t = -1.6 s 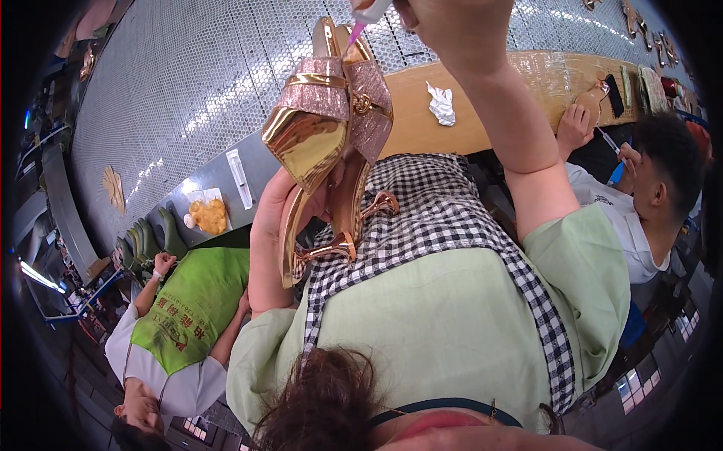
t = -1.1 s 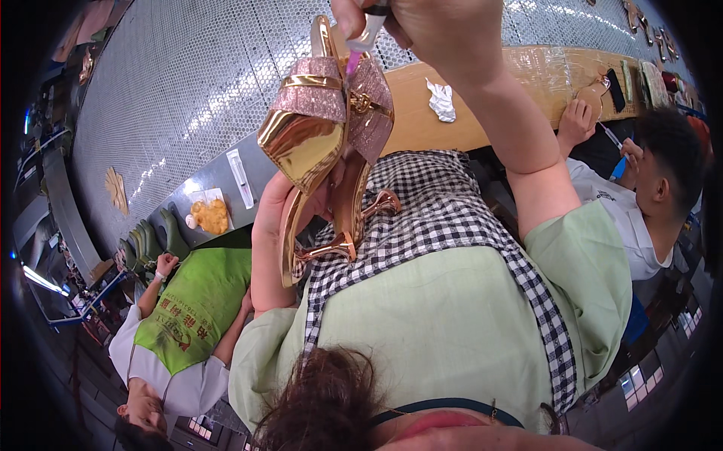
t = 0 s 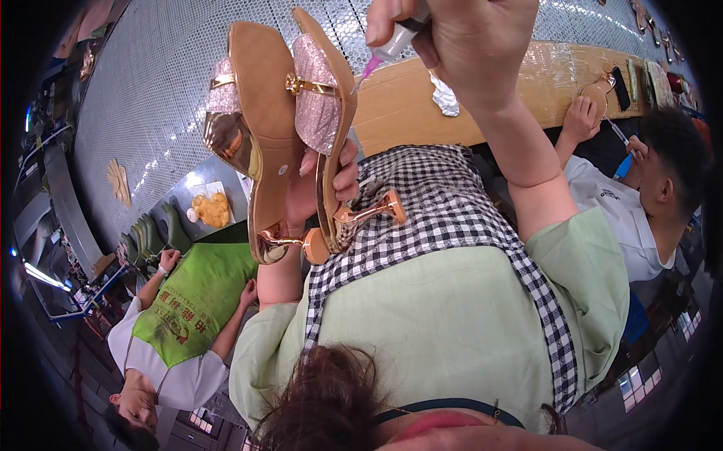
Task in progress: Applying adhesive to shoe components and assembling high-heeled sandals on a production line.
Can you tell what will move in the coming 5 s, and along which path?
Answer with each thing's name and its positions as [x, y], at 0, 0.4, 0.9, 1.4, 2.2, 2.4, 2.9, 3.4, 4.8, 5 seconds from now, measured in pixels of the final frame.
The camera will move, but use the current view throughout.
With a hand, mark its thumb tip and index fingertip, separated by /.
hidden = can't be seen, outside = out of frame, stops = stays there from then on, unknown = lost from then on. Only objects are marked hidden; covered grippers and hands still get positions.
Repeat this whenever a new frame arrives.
glue syringe with pink tip: [398, 39] [377, 61] [364, 82] [369, 67] [379, 74] [374, 88] [638, 20] hidden [609, 79] [595, 74]
pink and gold heeled sandal: [262, 141] [264, 143] [264, 145] [265, 147] [270, 144] [274, 145] [246, 122] [255, 116] [312, 176] [309, 173]
pink and gold heeled sandal: [328, 124] [325, 125] [326, 129] [327, 129] [334, 130] [334, 130] [309, 106] [234, 74] [322, 121] [321, 119]
left hand: [284, 140]/[296, 174] [297, 148]/[303, 166] [277, 142]/[300, 174] [277, 145]/[303, 174] [282, 148]/[308, 175] [285, 143]/[311, 168] [255, 122]/[302, 121] [201, 126]/[194, 105] [289, 159]/[278, 125] [286, 156]/[275, 123]

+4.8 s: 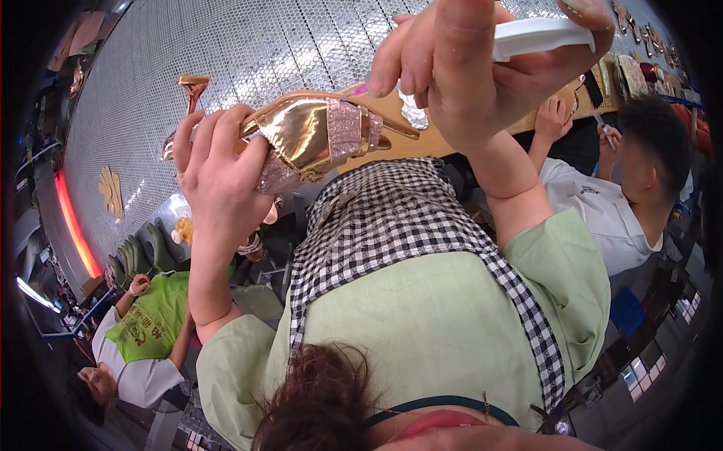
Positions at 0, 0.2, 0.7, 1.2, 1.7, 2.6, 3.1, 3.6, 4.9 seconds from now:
glue syringe with pink tip: [508, 43] [509, 48] [506, 49] [529, 72] [525, 76] [523, 88] [552, 98] [520, 136] [485, 91]
pink and gold heeled sandal: [296, 126] [297, 124] [302, 120] [308, 116] [305, 121] [303, 123] [303, 122] [303, 123] [299, 134]
left hand: [268, 161]/[258, 130] [265, 159]/[255, 129] [268, 156]/[258, 130] [266, 153]/[264, 127] [265, 156]/[262, 129] [271, 157]/[264, 127] [273, 156]/[254, 131] [259, 151]/[252, 139] [263, 171]/[262, 145]
right hand: [420, 25]/outside [434, 10]/outside [416, 16]/[419, 47] [443, 12]/[433, 84] [446, 25]/[430, 97] [485, 52]/[439, 105] [602, 112]/[476, 115] [499, 133]/[441, 148] [404, 84]/[376, 93]

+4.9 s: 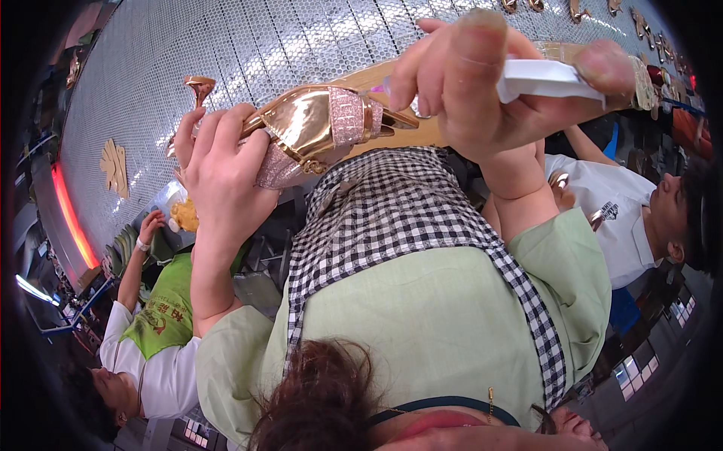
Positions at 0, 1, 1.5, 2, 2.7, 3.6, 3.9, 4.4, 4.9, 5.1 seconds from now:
glue syringe with pink tip: [511, 79] [483, 77] [595, 28] [559, 29] [519, 11] [302, 129] [274, 154] [263, 153] [288, 125] [285, 125]
pink and gold heeled sandal: [288, 169] [289, 174] [300, 94] [288, 13] [309, 9] [338, 4] stops
pink and gold heeled sandal: [299, 120] [303, 127] [327, 48] outside outside stops
pink and gold heeled sandal: hidden hidden hidden hidden [202, 217] [210, 179] [208, 189] [199, 204] [196, 203] [188, 205]
pink and gold heeled sandal: hidden hidden hidden hidden [242, 212] [242, 212] [244, 186] [246, 196] [249, 183] [243, 183]
left hand: [259, 160]/[259, 131] [266, 161]/[264, 136] [282, 98]/[278, 89] [325, 12]/[312, 10] [361, 25]/[357, 17] [219, 179]/[204, 189] [225, 189]/[210, 197] [215, 196]/[212, 203] [215, 201]/[202, 198] [203, 200]/[202, 192]
right hand: [421, 66]/[388, 75] [408, 58]/[393, 82] [625, 32]/[582, 0] [553, 11]/[532, 13] outside [305, 93]/[282, 90] [269, 167]/[255, 130] [269, 155]/[262, 140] [289, 128]/[281, 111] [285, 127]/[277, 109]

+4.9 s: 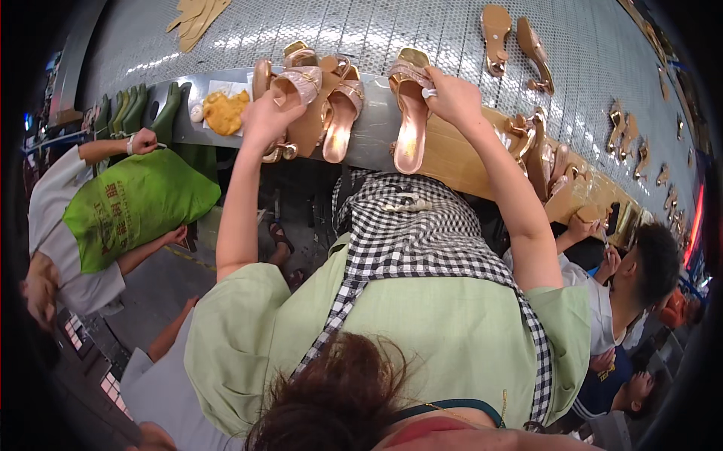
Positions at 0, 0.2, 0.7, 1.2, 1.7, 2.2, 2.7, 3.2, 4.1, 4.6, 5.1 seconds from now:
glue syringe with pink tip: [429, 92] [431, 91] [443, 87] [484, 79] [573, 67] [617, 87] [604, 95] [611, 108] [607, 103] [604, 97] [602, 106]
pink and gold heeled sandal: [294, 92] [315, 82] [418, 94] [464, 86] [465, 73] [506, 66] [521, 87] [506, 80] [545, 103] [549, 105] [542, 105]
pink and gold heeled sandal: [411, 110] [415, 106] [461, 108] [515, 79] [501, 87] [526, 93] [539, 109] [529, 110] [558, 128] [559, 128] [554, 132]
left hand: [301, 109]/[278, 98] [314, 93]/[302, 88] [404, 99]/[376, 82] [454, 109]/[434, 84] [409, 63]/[455, 69] [424, 68]/[481, 88] [473, 95]/[484, 107] [468, 91]/[490, 104] [497, 102]/[502, 117] [506, 109]/[503, 119] [497, 107]/[501, 124]
right hand: [431, 95]/[430, 77] [432, 92]/[433, 74] [452, 87]/[460, 78] [476, 82]/[494, 57] [570, 56]/[576, 35] [664, 91]/[664, 58] [649, 80]/[648, 60] [656, 93]/[665, 79] [645, 87]/[669, 82] [638, 76]/[667, 78] [633, 79]/[666, 83]

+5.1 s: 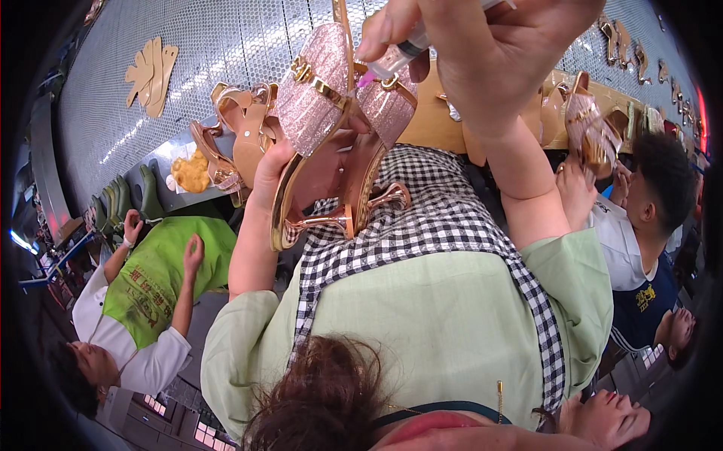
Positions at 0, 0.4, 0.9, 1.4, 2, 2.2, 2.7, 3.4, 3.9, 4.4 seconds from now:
glue syringe with pink tip: [409, 48] [411, 54] [402, 26] [384, 99] [392, 117] [492, 55] [555, 38] [520, 57] [525, 53] [528, 57]
pink and gold heeled sandal: [311, 122] [312, 123] [314, 121] [291, 119] [273, 115] [247, 121] [251, 114] [263, 108] [266, 108] [271, 107]
pink and gold heeled sandal: [381, 126] [382, 128] [384, 121] [355, 119] [339, 102] [312, 105] [324, 109] [341, 108] stops
left hand: [285, 146]/[361, 123] [283, 147]/[361, 119] [286, 137]/[363, 121] [264, 125]/[344, 105] [236, 123]/[317, 91] [233, 122]/[297, 96] [269, 109]/[329, 93] [289, 104]/[345, 101] [289, 105]/[345, 101] [296, 104]/[350, 103]

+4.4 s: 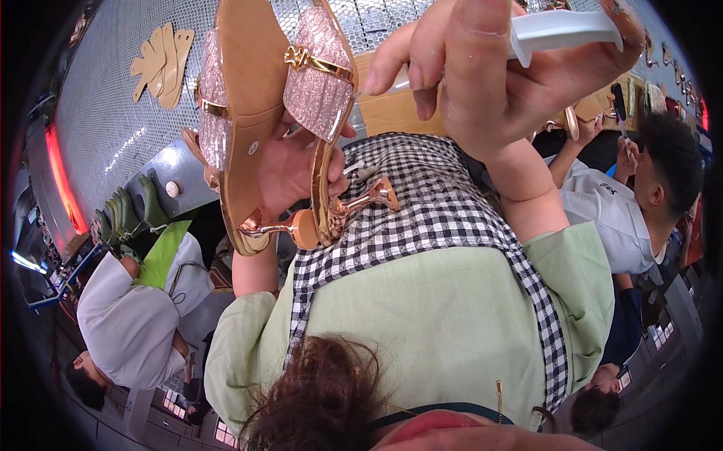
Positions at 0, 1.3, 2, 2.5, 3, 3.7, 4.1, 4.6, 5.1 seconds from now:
glue syringe with pink tip: [517, 41] [530, 55] [565, 39] [484, 40] [520, 43] [588, 13] [571, 49] [598, 55] [592, 54]
pink and gold heeled sandal: [241, 118] [250, 115] [256, 107] [260, 99] [260, 95] [289, 111] [333, 134] [347, 145] [349, 143]
pink and gold heeled sandal: [321, 110] [329, 110] [341, 110] [349, 109] [352, 109] [269, 60] [318, 71] [337, 82] [337, 79]
left hand: [267, 112]/[324, 104] [277, 108]/[332, 104] [296, 95]/[359, 107] [294, 95]/[369, 108] [294, 94]/[368, 119] [248, 108]/[243, 85] [288, 132]/[293, 98] [302, 138]/[306, 108] [303, 137]/[313, 101]
right hand: [439, 23]/outside [483, 15]/[456, 61] unknown

